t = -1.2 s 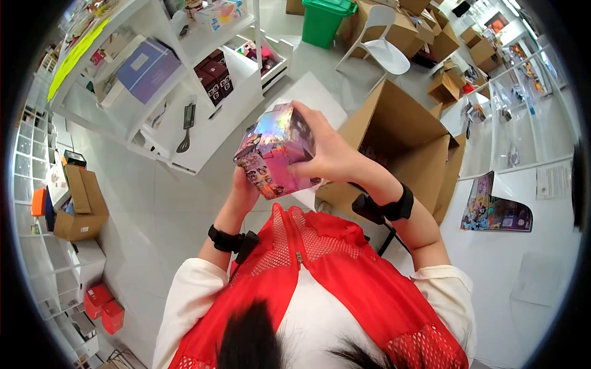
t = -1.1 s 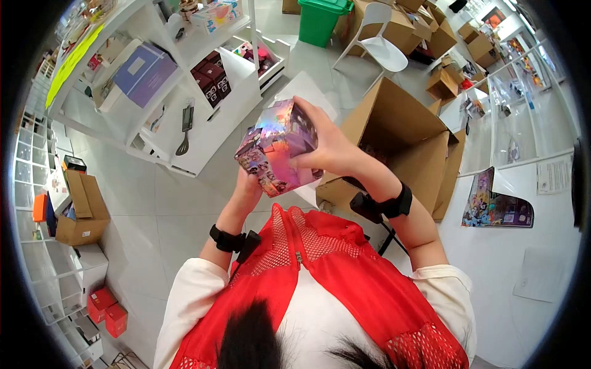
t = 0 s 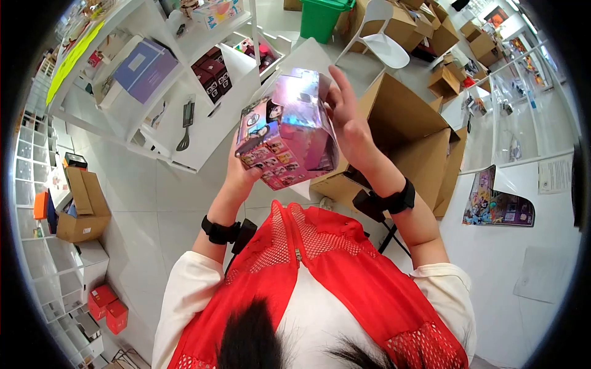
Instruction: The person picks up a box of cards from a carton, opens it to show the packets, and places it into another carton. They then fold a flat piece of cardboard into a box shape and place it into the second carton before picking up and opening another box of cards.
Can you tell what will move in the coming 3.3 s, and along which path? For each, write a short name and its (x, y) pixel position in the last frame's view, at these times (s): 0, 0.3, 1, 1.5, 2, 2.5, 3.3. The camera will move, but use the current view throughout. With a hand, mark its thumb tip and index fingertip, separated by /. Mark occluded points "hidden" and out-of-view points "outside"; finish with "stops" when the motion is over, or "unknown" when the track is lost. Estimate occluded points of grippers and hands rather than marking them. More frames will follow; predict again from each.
holographic pink anime card box: (287, 131) (311, 154) (307, 161) (311, 171) (299, 162) (299, 156) (298, 143)
flat white cardboard piece: (305, 57) (291, 69) (351, 63) (363, 74) (334, 91) (341, 89) (338, 75)
left hand: (266, 166)/(256, 128) (295, 213)/(248, 128) (294, 212)/(251, 133) (296, 219)/(254, 139) (285, 198)/(261, 134) (285, 196)/(260, 130) (287, 186)/(257, 119)
right hand: (338, 132)/(327, 72) (392, 117)/(354, 83) (327, 116)/(324, 114) (319, 118)/(319, 120) (305, 123)/(298, 134) (304, 117)/(293, 128) (308, 98)/(296, 106)

